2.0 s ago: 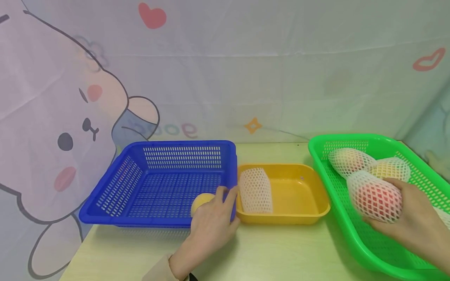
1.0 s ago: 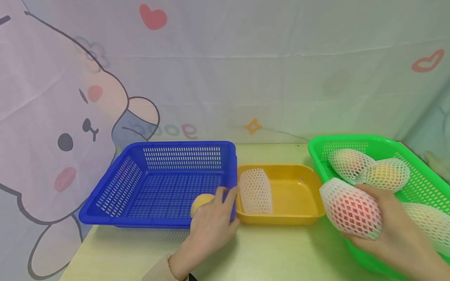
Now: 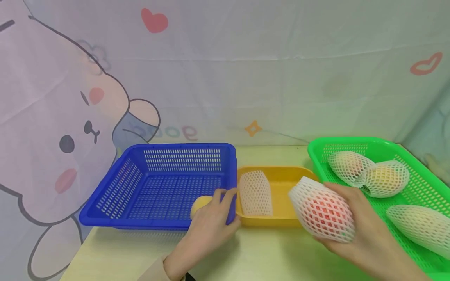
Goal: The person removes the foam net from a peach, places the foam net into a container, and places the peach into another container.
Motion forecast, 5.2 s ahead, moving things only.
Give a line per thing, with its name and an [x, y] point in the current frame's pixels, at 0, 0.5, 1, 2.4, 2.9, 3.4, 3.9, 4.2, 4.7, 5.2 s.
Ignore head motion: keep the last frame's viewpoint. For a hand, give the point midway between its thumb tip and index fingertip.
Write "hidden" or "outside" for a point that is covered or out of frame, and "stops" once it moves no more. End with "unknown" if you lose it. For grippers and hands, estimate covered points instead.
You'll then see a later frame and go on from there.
red-orange peach: [328, 214] [317, 210] [300, 207] [281, 217] [279, 219] [276, 220] [273, 225] [268, 226] [264, 222] [258, 217]
white foam net: [322, 210] [312, 208] [296, 204] [277, 216] [277, 218] [279, 221] [276, 226] [272, 229] [270, 226] [267, 219]
left hand: [236, 199] [236, 201] [236, 201] [243, 206] [247, 204] [254, 215] [256, 221] [257, 227] [255, 224] [249, 219]
right hand: [313, 209] [303, 206] [291, 203] [274, 211] [272, 213] [274, 212] [270, 216] [269, 216] [269, 212] [277, 214]

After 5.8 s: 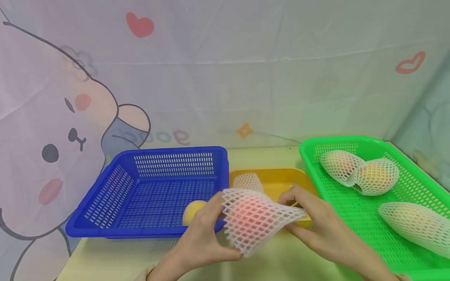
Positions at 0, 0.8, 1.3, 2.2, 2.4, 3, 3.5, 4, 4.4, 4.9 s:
red-orange peach: [250, 218] [250, 217] [248, 216] [243, 218] [243, 217] [241, 217] [241, 217] [236, 209] [230, 206] [212, 203]
white foam net: [259, 219] [259, 217] [259, 216] [265, 213] [266, 212] [271, 208] [280, 203] [286, 189] [290, 178] [285, 173]
left hand: [240, 221] [239, 221] [237, 221] [238, 219] [238, 219] [238, 215] [238, 216] [233, 208] [229, 204] [213, 201]
right hand: [276, 213] [275, 210] [278, 209] [288, 200] [291, 199] [294, 196] [300, 192] [306, 182] [309, 178] [303, 180]

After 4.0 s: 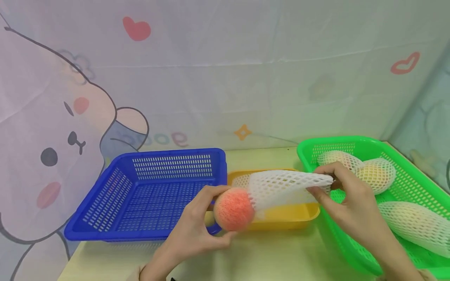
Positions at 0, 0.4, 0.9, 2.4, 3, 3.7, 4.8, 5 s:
red-orange peach: [234, 210] [230, 207] [213, 204] [196, 195] [171, 192] [172, 200] [172, 207] [172, 207]
white foam net: [284, 190] [290, 178] [285, 173] [273, 183] [268, 185] [266, 188] [269, 195] [269, 195]
left hand: [231, 209] [228, 205] [211, 203] [199, 191] [176, 186] [176, 196] [174, 200] [174, 201]
right hand: [304, 183] [306, 179] [301, 181] [278, 192] [274, 198] [264, 191] [270, 195] [270, 194]

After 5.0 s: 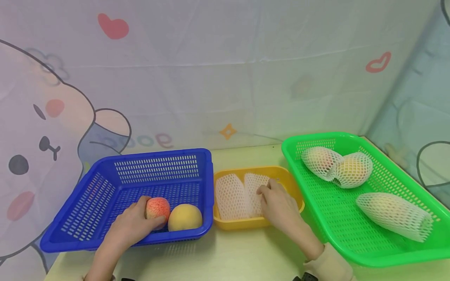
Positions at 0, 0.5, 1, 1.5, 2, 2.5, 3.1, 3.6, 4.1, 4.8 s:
red-orange peach: [157, 211] [158, 214] [150, 221] stops
left hand: [160, 204] [162, 202] [162, 202] [162, 202] [163, 200] [165, 198] [171, 197] [176, 197] [182, 199] [193, 202]
right hand: [257, 191] [257, 190] [258, 189] [258, 187] [258, 186] [260, 185] [278, 188] [309, 192] [328, 202] [364, 191]

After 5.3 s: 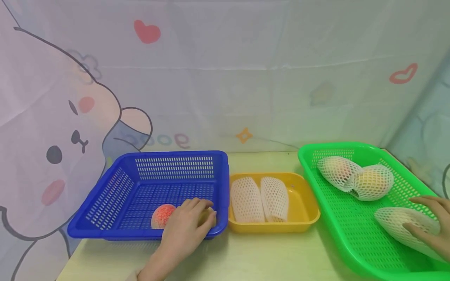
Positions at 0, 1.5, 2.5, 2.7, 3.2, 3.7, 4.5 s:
pale peach wrapped in white foam net: [411, 228] [407, 225] [399, 223] [399, 223] [398, 222] stops
left hand: [213, 206] [221, 211] stops
right hand: [398, 203] [389, 217] [387, 216] [388, 216] [388, 214] [386, 214] [383, 216]

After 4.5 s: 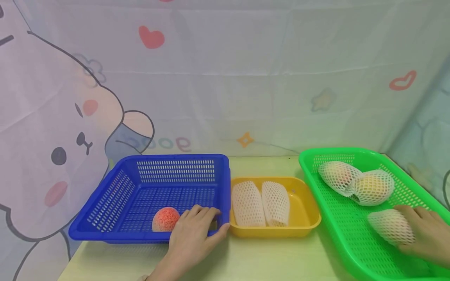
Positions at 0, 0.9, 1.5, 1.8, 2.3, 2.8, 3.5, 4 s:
pale peach wrapped in white foam net: [397, 227] [392, 226] [386, 228] [383, 226] [379, 226] [374, 225] [363, 220] [354, 220]
right hand: [384, 221] [381, 223] [373, 222] [370, 222] [367, 222] [362, 221] [350, 216] [342, 213]

